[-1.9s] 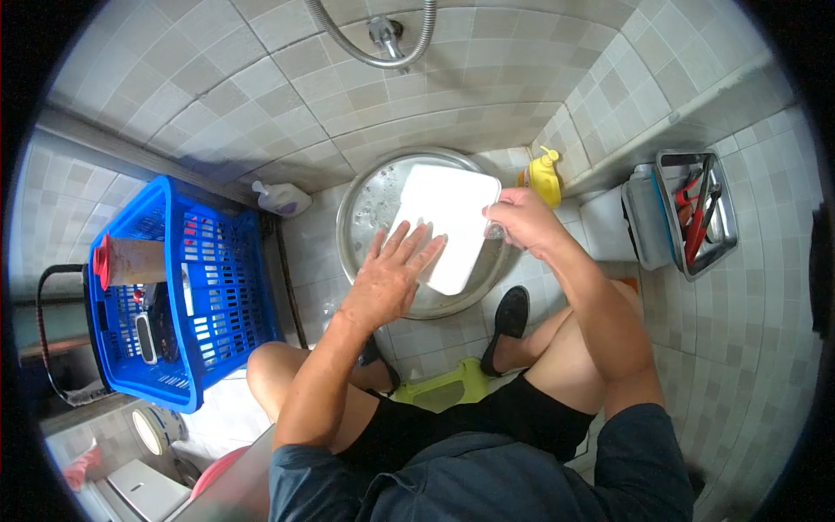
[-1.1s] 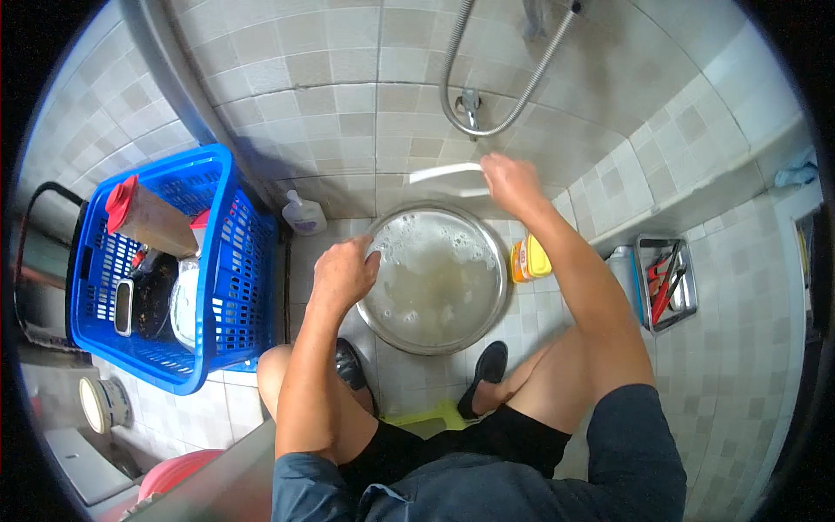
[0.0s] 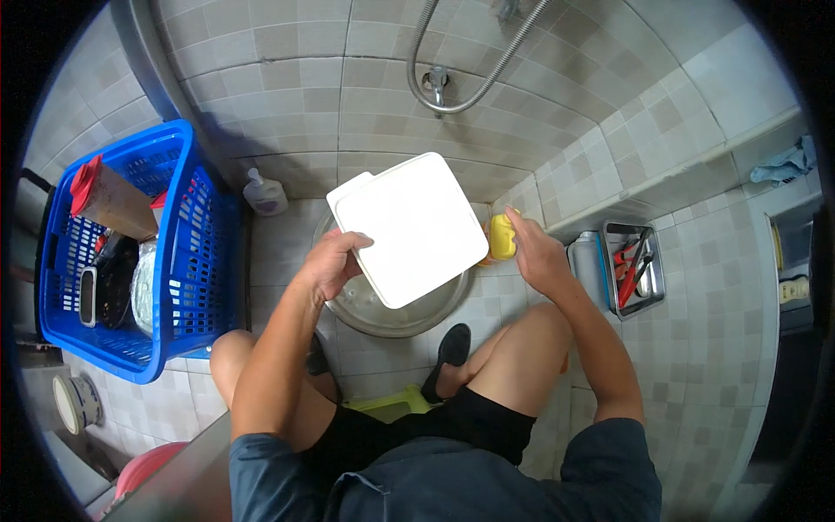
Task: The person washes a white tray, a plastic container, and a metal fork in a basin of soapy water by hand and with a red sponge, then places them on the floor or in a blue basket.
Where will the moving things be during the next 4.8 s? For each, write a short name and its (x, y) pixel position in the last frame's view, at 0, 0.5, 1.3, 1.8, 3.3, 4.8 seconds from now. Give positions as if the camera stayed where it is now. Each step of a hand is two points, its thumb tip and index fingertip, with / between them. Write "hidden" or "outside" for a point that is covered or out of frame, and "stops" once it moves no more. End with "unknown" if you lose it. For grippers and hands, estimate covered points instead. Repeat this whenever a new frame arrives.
white rectangular plastic tray: (410, 230) (419, 240) (406, 241) (404, 295) (361, 235) (369, 247)
left hand: (369, 238)/(377, 228) (369, 244)/(381, 233) (369, 241)/(376, 234) (391, 288)/(390, 281) (348, 227)/(351, 224) (357, 234)/(358, 229)
right hand: (520, 243)/(509, 213) (493, 240)/(488, 204) (465, 246)/(459, 253) (429, 285)/(432, 280) (416, 276)/(416, 273) (434, 282)/(437, 259)

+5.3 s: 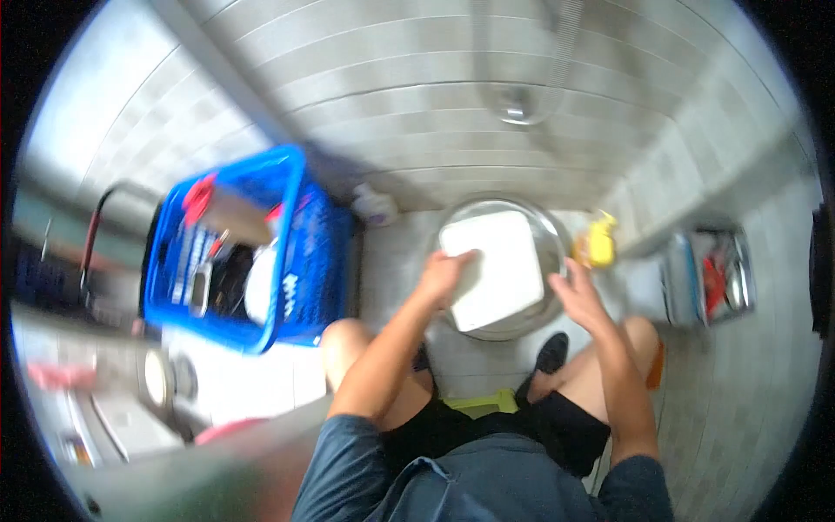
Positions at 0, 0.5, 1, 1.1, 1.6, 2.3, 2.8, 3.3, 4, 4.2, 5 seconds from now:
white rectangular plastic tray: (493, 269) (485, 242) (459, 280) (454, 286) (467, 284) (467, 292) (466, 295) (468, 295) (499, 260) (497, 268) (472, 253)
tall stained container with red lid: (226, 213) (226, 213) (226, 213) (226, 213) (226, 213) (226, 213) (226, 213) (215, 233) (176, 193) (251, 137) (596, 196)
left hand: (474, 252)/(473, 256) (476, 255)/(474, 255) (478, 242)/(478, 236) (482, 253)/(484, 240) (498, 248)/(500, 254) (508, 256)/(512, 258) (501, 261)/(505, 259) (513, 254)/(523, 239) (489, 280)/(489, 277) (479, 285)/(480, 281) (458, 266)/(454, 266)
right hand: (553, 276)/(565, 260) (533, 222)/(534, 201) (297, 224)/(292, 218) (273, 229)/(271, 224) (247, 270)/(245, 256) (239, 271)/(242, 257) (207, 235)/(192, 202) (216, 242)/(209, 197) (153, 161)/(153, 138) (248, 89)/(256, 60) (598, 203)/(626, 183)

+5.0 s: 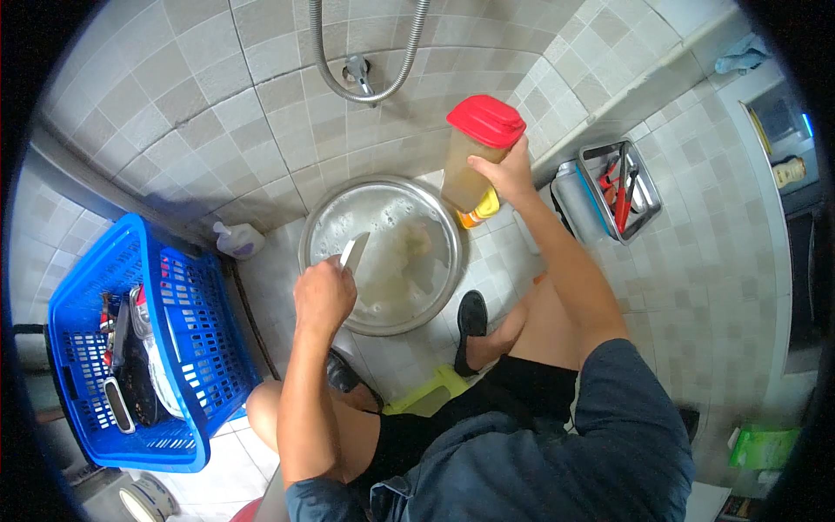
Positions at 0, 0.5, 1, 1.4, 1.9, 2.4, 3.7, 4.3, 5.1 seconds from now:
white rectangular plastic tray: (352, 253) (347, 252) (346, 247) (348, 249) (349, 262) (333, 271) (333, 319) (331, 300) (328, 269)
tall stained container with red lid: (478, 153) (436, 152) (427, 172) stops
metal tray of tongs and utensils: hidden hidden hidden hidden hidden hidden (102, 351) (111, 337) (114, 332)
left hand: (343, 273)/(338, 274) (340, 275)/(337, 269) (337, 273)/(337, 271) (340, 275)/(342, 275) (339, 294)/(341, 287) (337, 285)/(340, 277) (374, 262)/(378, 264) (356, 289)/(361, 291) (346, 297)/(350, 297)
right hand: (474, 157)/(501, 130) (428, 164)/(459, 146) (420, 181)/(446, 163) (441, 228)/(453, 229) (437, 257)/(438, 256) (424, 235)/(426, 236) (116, 356)/(118, 343) (112, 332)/(128, 340) (123, 337)/(123, 337)

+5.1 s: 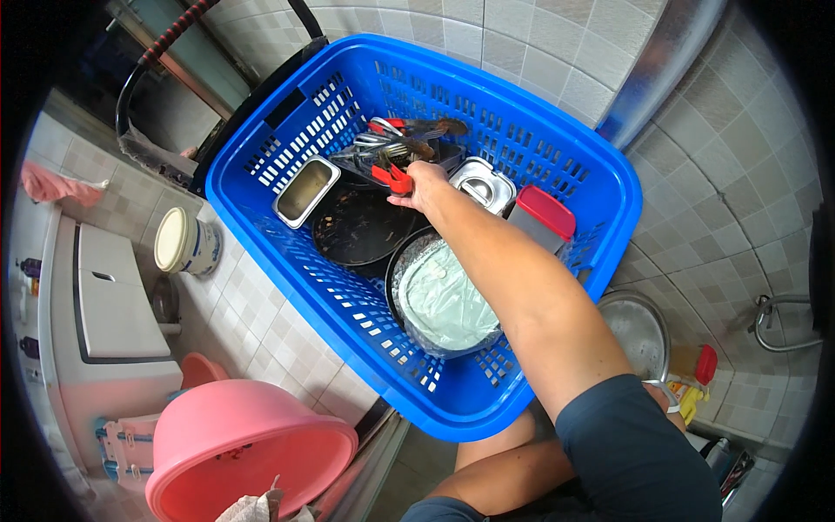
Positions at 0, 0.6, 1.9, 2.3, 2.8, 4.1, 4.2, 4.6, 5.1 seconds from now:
white rectangular plastic tray: (663, 394) (674, 404) (659, 383) (562, 394) (634, 376) (648, 345) (650, 346) (656, 350) (645, 345)
metal tray of tongs and utensils: (398, 150) (400, 147) (401, 132) (479, 127) (687, 279) (591, 373) (587, 369) (586, 366) (575, 353)
left hand: (654, 422)/(651, 421) (653, 410)/(651, 409) (651, 391)/(656, 380) (642, 376)/(651, 359) (611, 380)/(608, 375) (652, 344)/(641, 335) (653, 345)/(642, 337) (657, 350)/(647, 341) (647, 347)/(638, 339)
right hand: (406, 167)/(401, 166) (414, 183)/(413, 184) (438, 183)/(439, 186) (554, 214)/(550, 224) (706, 377)/(702, 380) (592, 418)/(591, 411) (586, 416)/(586, 408) (577, 408)/(574, 404) (569, 398)/(564, 398)

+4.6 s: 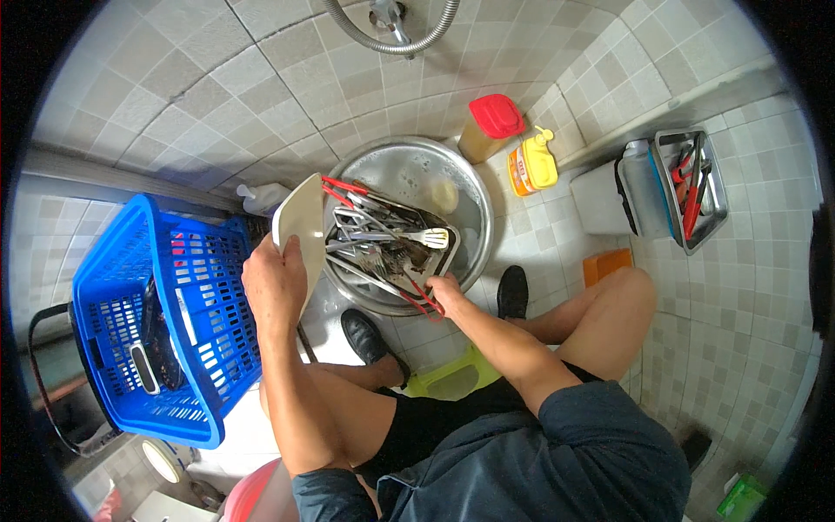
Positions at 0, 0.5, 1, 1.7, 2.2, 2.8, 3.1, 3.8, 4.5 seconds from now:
white rectangular plastic tray: (301, 232) (291, 241) (296, 239) (303, 235) (309, 229) (305, 229) (293, 226) (292, 221) (320, 222)
metal tray of tongs and utensils: (389, 245) (373, 245) (375, 244) (382, 243) (386, 242) (387, 238) (389, 234) (373, 224) (373, 224)
left hand: (289, 240)/(286, 239) (285, 246)/(280, 246) (287, 245)/(284, 248) (294, 244)/(290, 246) (299, 243)/(294, 240) (297, 245)/(293, 244) (287, 240)/(284, 238) (288, 244)/(285, 244) (329, 249)/(323, 234)
right hand: (423, 280)/(422, 278) (411, 278)/(411, 281) (415, 275)/(419, 274) (426, 256)/(420, 261) (442, 246)/(433, 246) (451, 271)/(452, 266) (453, 249)/(455, 248) (405, 255)/(404, 253) (406, 251)/(400, 240)

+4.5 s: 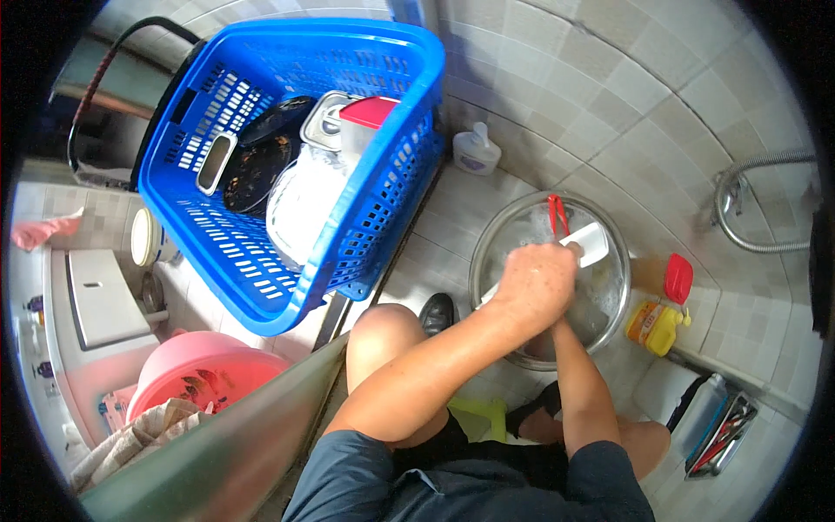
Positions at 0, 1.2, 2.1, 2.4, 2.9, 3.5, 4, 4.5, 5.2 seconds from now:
white rectangular plastic tray: (574, 252) (581, 296) (572, 225) (570, 232) (589, 232) (579, 261) (571, 272) (574, 281) (577, 285)
left hand: (560, 278)/(564, 261) (621, 307)/(619, 305) (557, 244)/(553, 236) (557, 243)/(550, 233) (560, 248)/(552, 244) (578, 281)/(579, 272) (606, 282)/(605, 276) (620, 289)/(615, 287) (623, 295)/(621, 296)
right hand: (530, 295)/(533, 282) (547, 306)/(561, 297) (581, 293)/(597, 285) (574, 276)/(581, 276) (556, 282)/(561, 282) (559, 294)/(560, 293) (579, 316)/(579, 317) (586, 318)/(585, 321) (592, 308)/(591, 311)

